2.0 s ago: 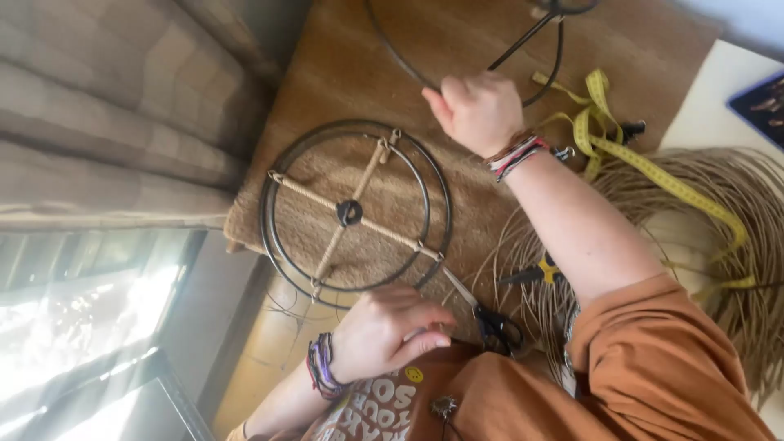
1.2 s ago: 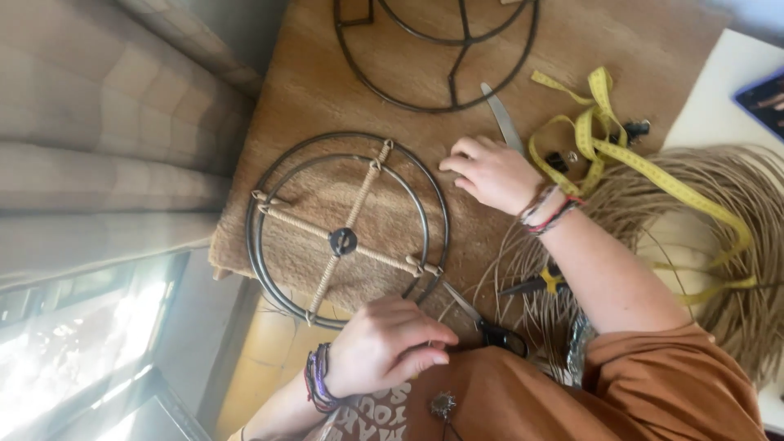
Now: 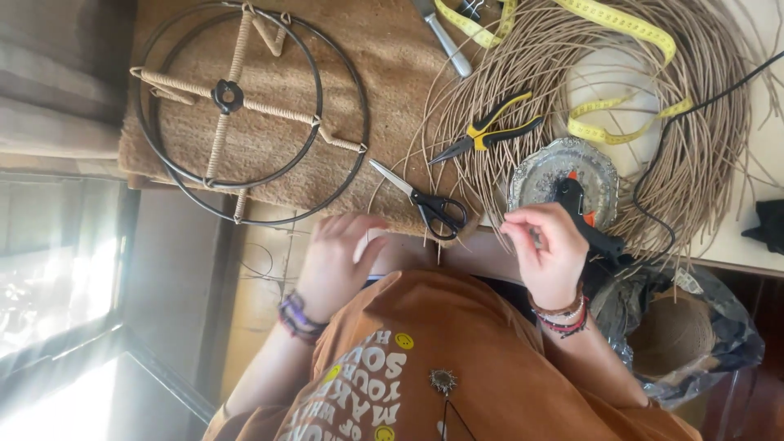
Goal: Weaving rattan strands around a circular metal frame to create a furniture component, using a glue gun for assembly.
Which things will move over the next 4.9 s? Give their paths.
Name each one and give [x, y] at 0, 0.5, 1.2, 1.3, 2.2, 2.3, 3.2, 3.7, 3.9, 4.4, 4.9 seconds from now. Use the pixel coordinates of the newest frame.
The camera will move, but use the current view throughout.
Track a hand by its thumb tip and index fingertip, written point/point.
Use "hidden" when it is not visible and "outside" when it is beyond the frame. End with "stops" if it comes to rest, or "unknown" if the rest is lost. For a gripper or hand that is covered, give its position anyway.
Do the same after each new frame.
black-handled scissors: [421, 201] [455, 214] outside outside outside stops
black glue gun with power cord: [578, 214] [578, 214] [578, 214] [578, 214] [578, 214] [572, 209] [604, 207] [582, 192] [570, 186] [572, 176] [635, 145]
ornate silver plate: [562, 190] [562, 190] [562, 190] [562, 190] [562, 190] [551, 191] [572, 186] [562, 162] [556, 160] [564, 149] [630, 118]
yellow measuring tape: [588, 15] [588, 15] [588, 15] [588, 15] [588, 15] [588, 15] [588, 15] [599, 11] [614, 16] outside outside
left hand: [389, 237]/[385, 227] [436, 227]/[460, 195] outside [494, 3]/outside [536, 236]/[525, 239] [534, 232]/[525, 229] [586, 207]/[586, 203] [584, 182]/[594, 140] [570, 179]/[572, 151] [591, 178]/[567, 140] [654, 139]/[639, 103]
right hand: [505, 219]/[506, 217] [589, 205]/[589, 196] [636, 213]/[646, 195] [637, 224]/[650, 202] [665, 201]/[665, 188] [599, 250]/[617, 212] [633, 285]/[685, 220] [677, 116]/[703, 137] [729, 96]/[733, 88] outside outside

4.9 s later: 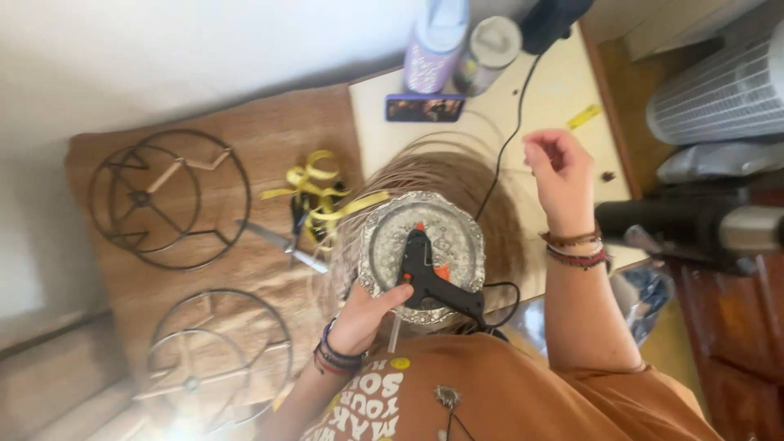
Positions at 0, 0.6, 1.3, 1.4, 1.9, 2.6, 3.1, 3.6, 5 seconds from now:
black glue gun with power cord: [429, 278] [446, 256] [465, 263] [478, 257] [526, 161] [569, 119] [565, 153] stops
ornate silver plate: [421, 256] [439, 236] [460, 242] [471, 240] [520, 145] [560, 123] stops
yellow and black pliers: [348, 314] [348, 314] [348, 314] [348, 314] [348, 314] [348, 314] [348, 314] [348, 291] [270, 231]
left hand: [418, 286]/[406, 258] [426, 278]/[424, 240] [441, 279]/[444, 252] [455, 271]/[456, 253] [518, 161]/[485, 175] [540, 159]/[538, 158] [382, 288]/[383, 275] [337, 311]/[320, 294] [243, 434]/[241, 425]
right hand: [532, 149]/[528, 141] [592, 11]/[549, 23] [724, 194]/[698, 240] [716, 171]/[684, 207] [674, 117]/[667, 106] [601, 150]/[609, 145] [500, 192]/[501, 189] [406, 288]/[386, 259] [279, 252]/[272, 225]

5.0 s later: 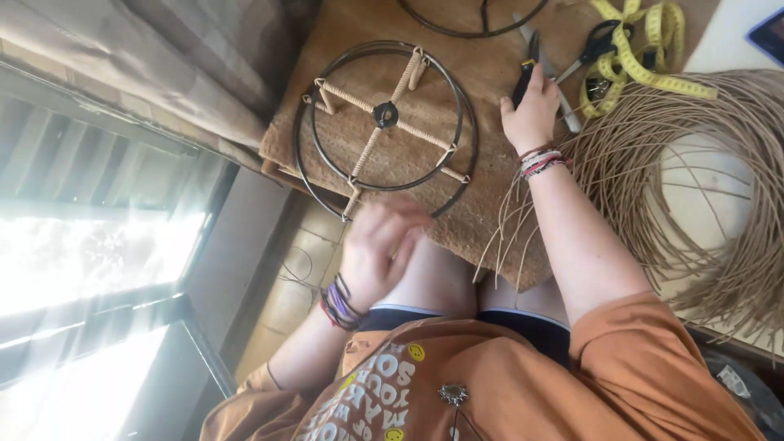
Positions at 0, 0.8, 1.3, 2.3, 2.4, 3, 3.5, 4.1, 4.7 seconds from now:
round metal frame with rattan-wrapped cross: [386, 115] [406, 130] [391, 129] [394, 137] [380, 128] stops
yellow and black pliers: [528, 71] [495, 93] stops
rattan strand: hidden hidden hidden hidden hidden hidden [644, 167] [539, 223] [522, 332]
left hand: [421, 231]/[429, 221] [403, 143]/[404, 110] [388, 140]/[394, 111] [397, 145]/[395, 115] [406, 146]/[386, 100] [547, 252]/[561, 231] [557, 229]/[573, 208] [522, 212]/[541, 215] [456, 248]/[464, 275]
right hand: [507, 100]/[539, 65] [507, 247]/[491, 198] [514, 248]/[499, 215] [509, 243]/[498, 212] [504, 243]/[499, 214] [623, 184]/[623, 179] [695, 130]/[708, 142] [551, 240]/[544, 232] [632, 281]/[613, 278]

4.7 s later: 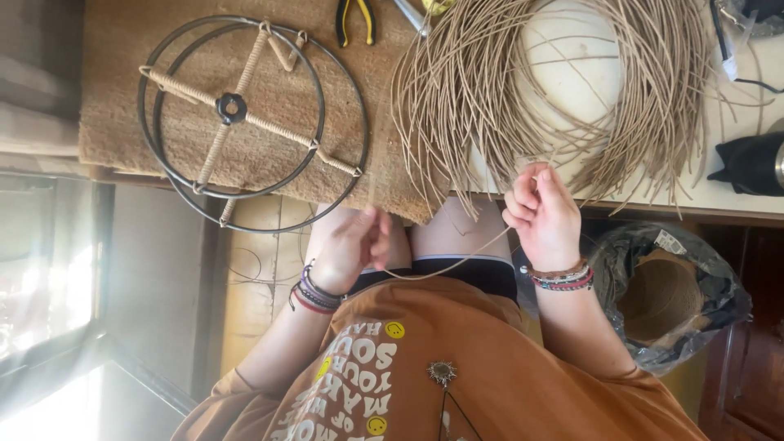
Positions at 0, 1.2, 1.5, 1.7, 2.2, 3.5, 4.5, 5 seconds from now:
rattan strand: [459, 262] [419, 195] [412, 200] [427, 198] [432, 163] [442, 281] [317, 239] [309, 244]
left hand: [367, 204]/[386, 228] [395, 158]/[428, 141] [385, 151]/[422, 145] [372, 133]/[406, 142] [361, 41]/[379, 44] [345, 225]/[369, 248] [315, 223]/[312, 216] [278, 246]/[254, 221]
right hand: [544, 171]/[526, 174] [460, 215]/[443, 230] [452, 223]/[443, 247] [462, 213]/[450, 231] [503, 240]/[490, 247] [442, 216]/[425, 219] [328, 251]/[335, 242] [334, 238]/[326, 242]

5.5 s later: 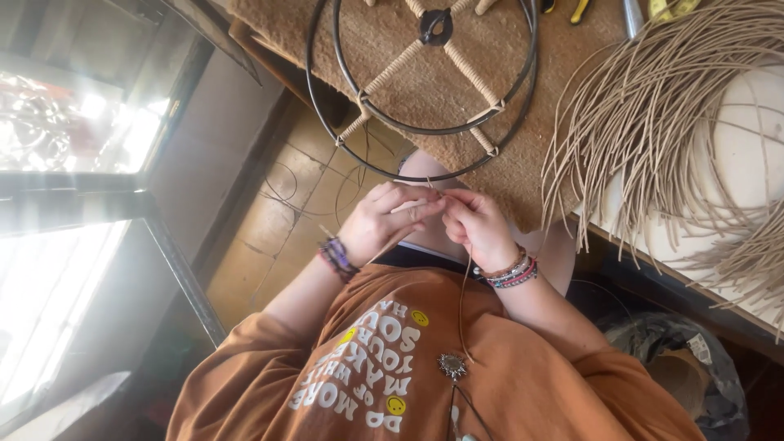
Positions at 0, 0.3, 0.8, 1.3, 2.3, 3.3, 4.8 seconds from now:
round metal frame with rattan-wrapped cross: [435, 28] [435, 28] [435, 28] [435, 28] [440, 26] [477, 8] outside
rattan strand: [432, 191] [431, 182] [431, 179] [427, 180] [433, 189] [369, 163] [338, 141]
left hand: [427, 225]/[443, 204] [397, 137]/[405, 173] [362, 104]/[377, 148] [356, 138]/[380, 181] [423, 176]/[450, 192] [375, 156]/[380, 153] [467, 142]/[491, 153]
right hand: [448, 200]/[438, 197] [442, 189]/[433, 192] [448, 197]/[443, 201] [438, 199]/[435, 195] [442, 176]/[447, 171] [479, 170]/[481, 166] [579, 210]/[547, 236]

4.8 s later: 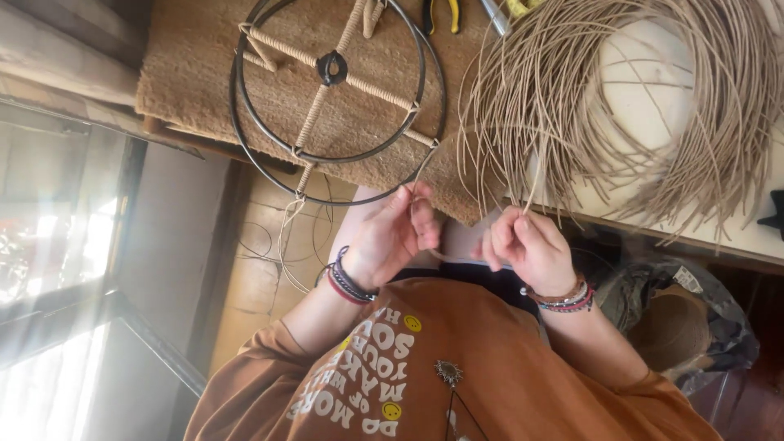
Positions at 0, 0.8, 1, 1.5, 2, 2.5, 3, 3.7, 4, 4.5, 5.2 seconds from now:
rattan strand: [527, 206] [526, 232] [502, 281] [476, 222] [469, 191] [521, 206] [527, 251] [488, 222] [484, 219] [422, 201] [416, 219]
left hand: [403, 186]/[428, 187] [456, 117]/[494, 81] [488, 126]/[482, 145] [434, 201]/[443, 201] [468, 195]/[471, 191] [525, 112]/[547, 103] [463, 123]/[492, 115] [481, 170]/[511, 162] [483, 175]/[512, 178] [312, 121]/[325, 120] [285, 161]/[292, 156]
right hand: [521, 213]/[504, 244] [563, 195]/[556, 199] [538, 201]/[533, 213] [503, 226]/[495, 241] [476, 191]/[467, 200] [528, 200]/[517, 218] [533, 242]/[532, 264] [495, 216]/[491, 218] [493, 210]/[487, 217] [499, 253]/[484, 251] [477, 250]/[472, 250]

